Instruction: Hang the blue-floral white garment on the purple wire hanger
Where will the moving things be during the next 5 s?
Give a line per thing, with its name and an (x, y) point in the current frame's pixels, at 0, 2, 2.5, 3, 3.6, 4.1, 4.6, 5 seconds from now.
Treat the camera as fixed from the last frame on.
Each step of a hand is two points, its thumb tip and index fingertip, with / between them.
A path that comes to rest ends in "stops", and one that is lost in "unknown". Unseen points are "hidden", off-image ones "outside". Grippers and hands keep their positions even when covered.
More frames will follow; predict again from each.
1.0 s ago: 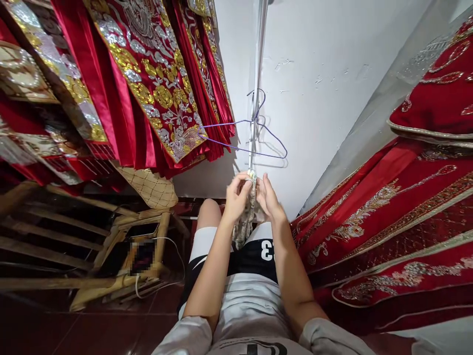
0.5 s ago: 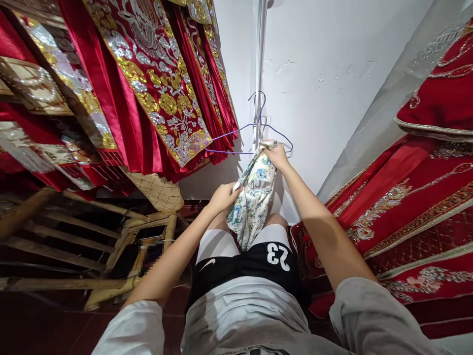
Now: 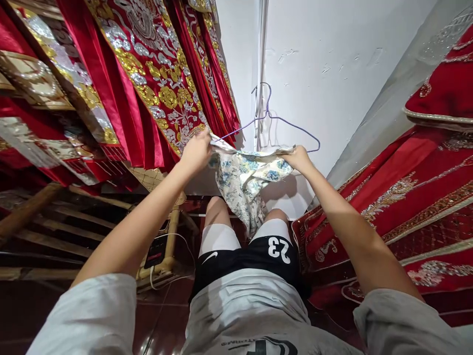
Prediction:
blue-floral white garment: (245, 182) (245, 185) (250, 168) (241, 177) (254, 172) (253, 173) (251, 177) (256, 181)

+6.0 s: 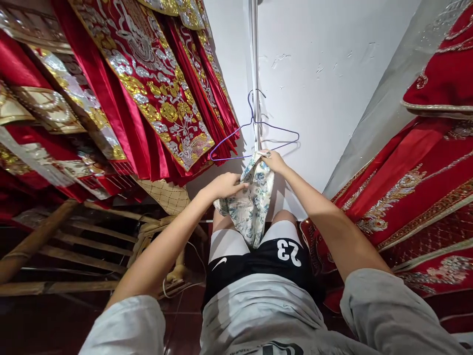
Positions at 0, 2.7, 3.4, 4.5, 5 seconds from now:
blue-floral white garment: (251, 199) (246, 179) (253, 186) (257, 176) (256, 181)
right hand: (262, 159)/(258, 155) (282, 157)/(289, 133) (289, 173)/(302, 160) (262, 138)/(263, 141) (259, 137)/(257, 148)

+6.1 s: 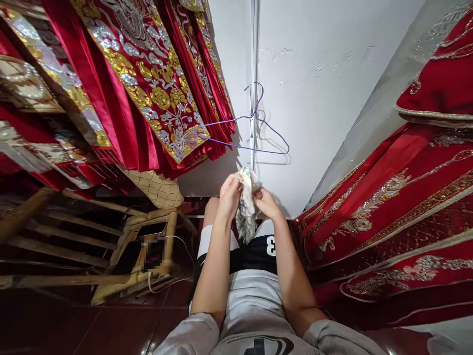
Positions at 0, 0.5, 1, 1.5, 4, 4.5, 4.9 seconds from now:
blue-floral white garment: (247, 205) (247, 213) (244, 196) (239, 186) (221, 179) (243, 179) (241, 181)
left hand: (239, 178)/(241, 183) (248, 189)/(248, 188) (232, 179)/(217, 184) (207, 140)/(209, 139) unknown
right hand: (249, 198)/(250, 197) (250, 185)/(250, 181) (258, 150)/(258, 151) (267, 158)/(266, 162) (286, 168)/(281, 171) (263, 185)/(262, 200) (244, 209)/(259, 211)

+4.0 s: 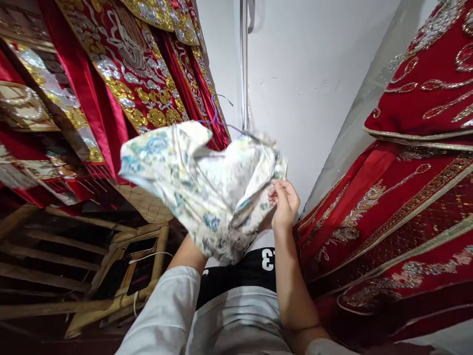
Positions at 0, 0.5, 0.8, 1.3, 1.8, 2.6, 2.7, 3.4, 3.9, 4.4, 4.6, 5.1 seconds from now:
blue-floral white garment: (214, 192) (236, 192) (235, 193) (242, 187) (245, 185) (245, 184) (245, 184) (248, 187) (248, 189) (244, 189) (243, 192) (248, 190)
right hand: (276, 181)/(272, 183) (256, 197)/(255, 212) (238, 221)/(253, 223) (242, 222)/(251, 225) (249, 217)/(257, 221) (247, 213)/(258, 218) (247, 214)/(258, 219) (240, 225)/(254, 228) (247, 217)/(259, 223) (253, 182)/(252, 178) (245, 153)/(246, 154) (253, 142)/(254, 146)

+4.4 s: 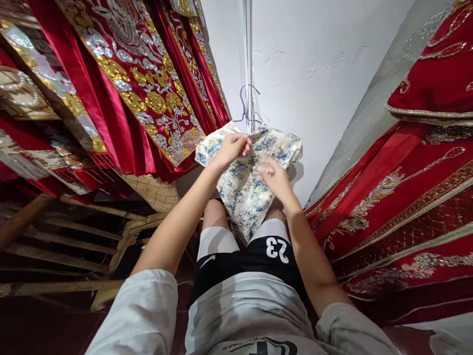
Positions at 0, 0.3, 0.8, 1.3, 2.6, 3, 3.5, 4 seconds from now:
blue-floral white garment: (248, 177) (247, 181) (252, 179) (266, 175) (249, 211) (268, 203) (274, 201) (265, 185)
left hand: (249, 137)/(250, 145) (248, 141)/(248, 152) (253, 159)/(253, 169) unknown
right hand: (258, 170)/(256, 167) (249, 140)/(250, 142) (258, 127)/(258, 132) (328, 130)/(323, 139) unknown

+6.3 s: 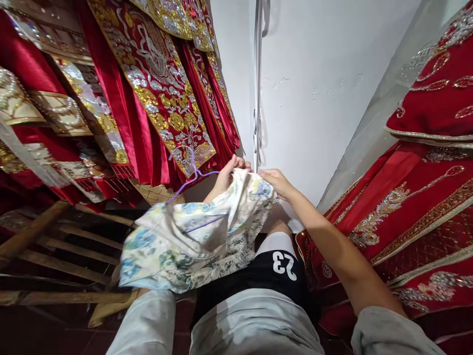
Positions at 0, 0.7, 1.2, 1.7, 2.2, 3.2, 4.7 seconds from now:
blue-floral white garment: (207, 235) (248, 195) (248, 192) (248, 192) (255, 189) (262, 187) (271, 188)
purple wire hanger: (198, 195) (257, 145) stops
left hand: (234, 149)/(240, 169) (228, 196)/(226, 191) (235, 207)/(230, 199) unknown
right hand: (250, 173)/(248, 182) (302, 146)/(299, 154) (247, 216)/(248, 222) (249, 216)/(250, 223) (256, 220)/(261, 226) (256, 229)/(264, 231) (300, 133)/(303, 138)

